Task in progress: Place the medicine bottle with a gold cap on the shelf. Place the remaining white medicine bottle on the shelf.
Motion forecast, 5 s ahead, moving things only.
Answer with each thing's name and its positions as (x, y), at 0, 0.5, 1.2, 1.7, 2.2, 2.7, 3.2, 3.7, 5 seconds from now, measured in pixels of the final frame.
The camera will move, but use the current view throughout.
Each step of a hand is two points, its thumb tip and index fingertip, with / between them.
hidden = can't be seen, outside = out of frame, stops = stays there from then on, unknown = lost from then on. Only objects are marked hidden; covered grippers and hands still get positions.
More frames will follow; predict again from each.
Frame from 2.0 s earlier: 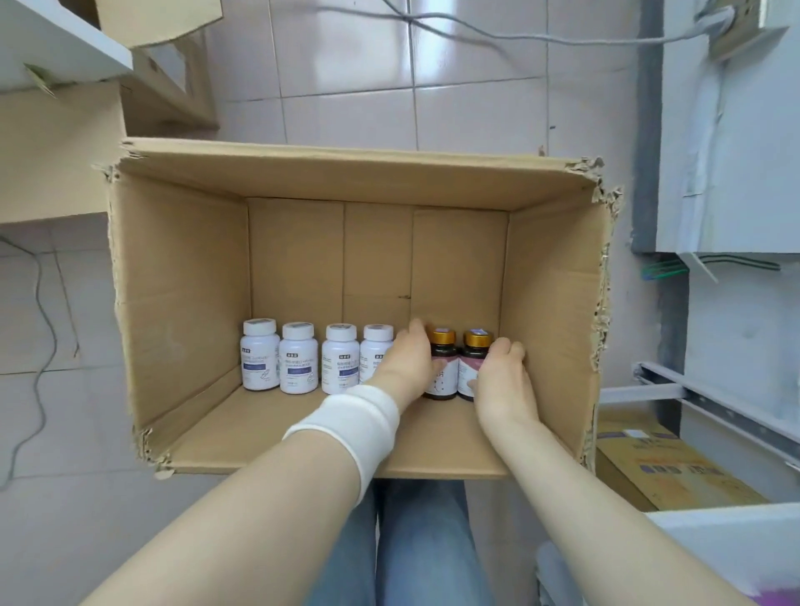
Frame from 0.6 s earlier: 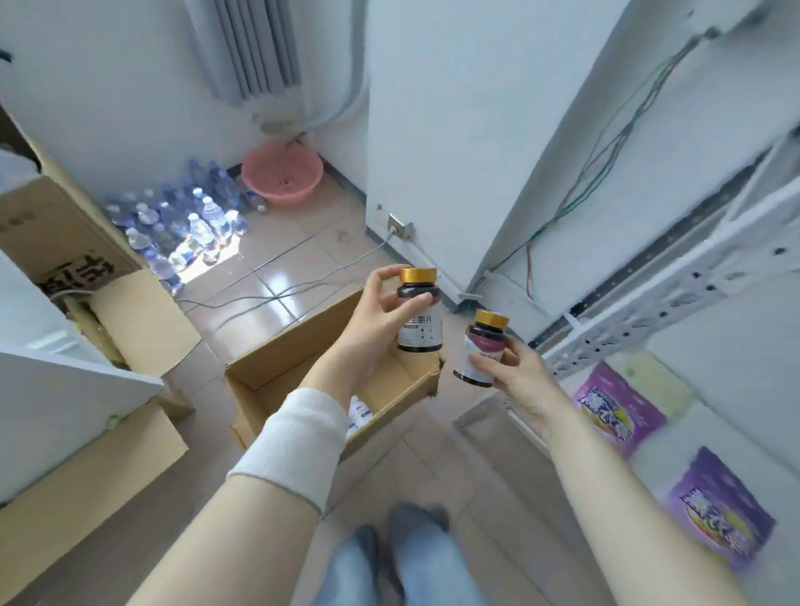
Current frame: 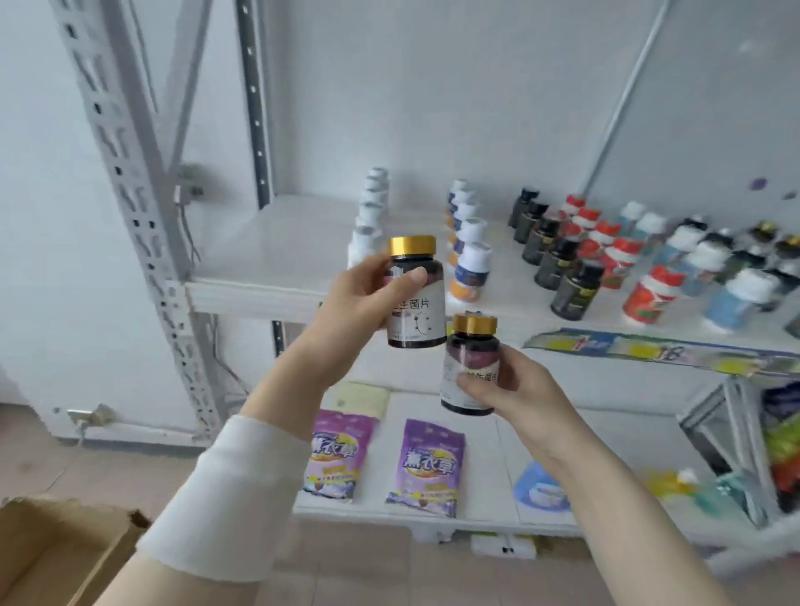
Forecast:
dark medicine bottle with gold cap: (414, 292) (795, 222) outside outside outside outside stops
dark medicine bottle with gold cap: (471, 364) outside outside outside outside stops
left hand: (422, 279)/(432, 263) outside/(786, 195) outside outside outside outside outside (494, 374)/(466, 328) outside
right hand: (446, 385)/(454, 356) outside outside outside outside outside outside (550, 339)/(526, 299) outside/(2, 601)

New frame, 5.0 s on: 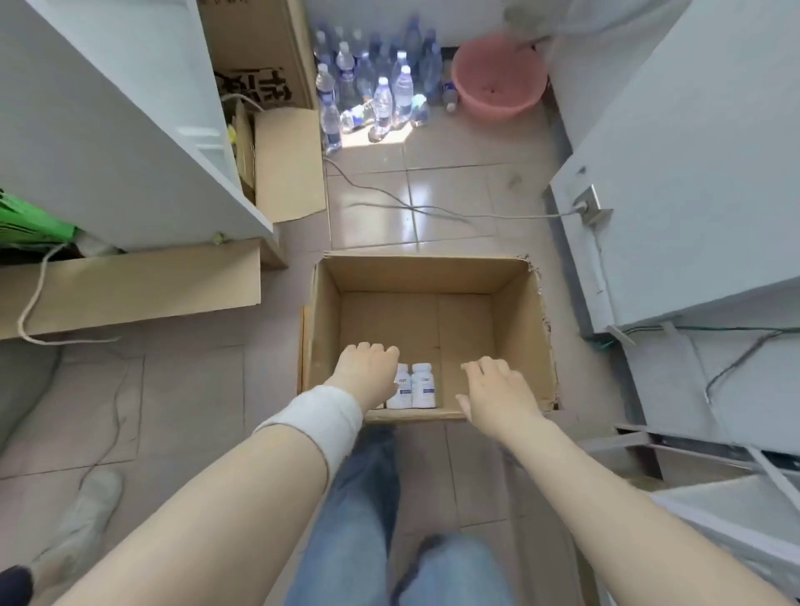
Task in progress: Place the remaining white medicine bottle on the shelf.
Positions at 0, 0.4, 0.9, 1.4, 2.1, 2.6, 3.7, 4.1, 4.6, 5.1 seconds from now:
white medicine bottle: (399, 387) (399, 387) (411, 374) (471, 326) hidden hidden hidden hidden hidden hidden
white medicine bottle: (422, 386) (423, 383) (441, 379) (532, 365) hidden hidden hidden hidden hidden hidden
left hand: (395, 375)/(389, 356) (406, 370)/(389, 358) (416, 356)/(409, 350) (474, 308)/(473, 295) unknown
right hand: (457, 390)/(467, 363) (416, 389)/(432, 382) (429, 383)/(444, 384) (512, 364)/(528, 356) unknown

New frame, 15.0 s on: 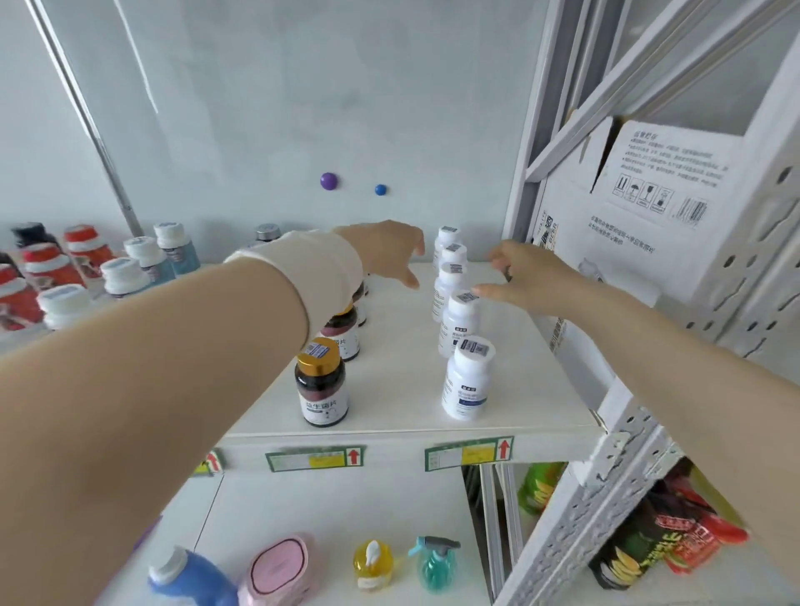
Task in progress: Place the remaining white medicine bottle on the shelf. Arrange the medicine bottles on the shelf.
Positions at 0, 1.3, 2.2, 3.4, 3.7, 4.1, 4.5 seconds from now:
dark medicine bottle with gold cap: (359, 304) (346, 290) (332, 300) stops
green bottle with silver cap: (201, 314) (201, 314) (201, 314) (205, 329) stops
left hand: (419, 284)/(420, 250) (357, 289)/(355, 271) (293, 268)/(306, 240) (241, 292)/(247, 276) (242, 291)/(243, 278) (239, 289)/(245, 274) (103, 253)/(130, 232)
right hand: (469, 287)/(484, 255) (325, 339)/(345, 310) (342, 278)/(357, 253) (191, 335)/(212, 306) (196, 334)/(220, 304) (186, 330)/(223, 298) (135, 281)/(168, 238)

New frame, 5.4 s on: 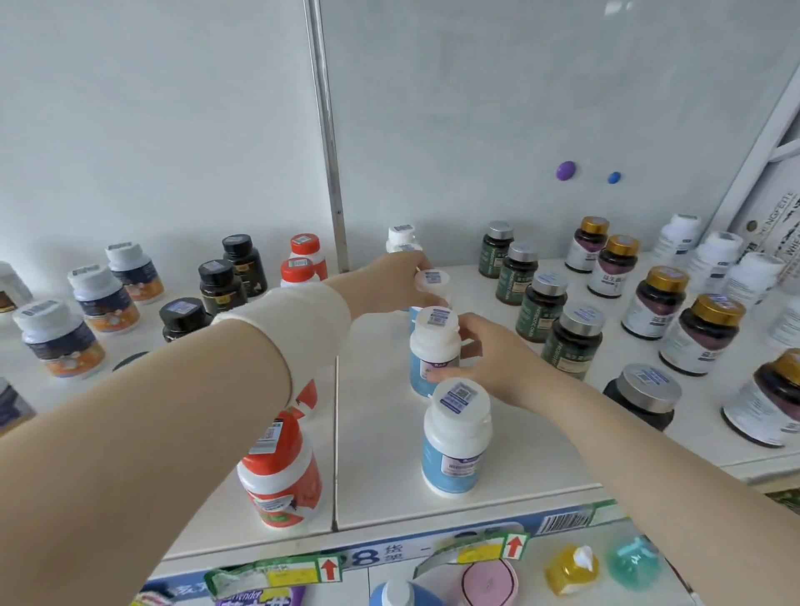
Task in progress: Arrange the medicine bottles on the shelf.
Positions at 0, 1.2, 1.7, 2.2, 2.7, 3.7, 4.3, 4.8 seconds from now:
white bottle with light blue label: (430, 295) (410, 308) stops
red and white bottle with red cap: (295, 319) (295, 319) (295, 319) (293, 319) (292, 320) (267, 315) stops
red and white bottle with red cap: (301, 396) (301, 396) (301, 396) (287, 374) (292, 373) (268, 383) stops
black bottle with gold label: (186, 320) (186, 320) (186, 320) (186, 320) (186, 320) (186, 320) (186, 339) (189, 339)
left hand: (448, 303)/(430, 277) (353, 272)/(355, 232) (260, 303)/(267, 271) (295, 317)/(299, 286) (298, 320)/(306, 287) (111, 289)/(147, 257) (171, 332)/(197, 283) (183, 326)/(206, 299)
right hand: (420, 371)/(429, 327) (404, 294)/(413, 240) (259, 368)/(288, 309) (262, 389)/(289, 334) (271, 390)/(300, 334) (244, 314)/(246, 268) (136, 410)/(178, 334) (142, 405)/(176, 356)

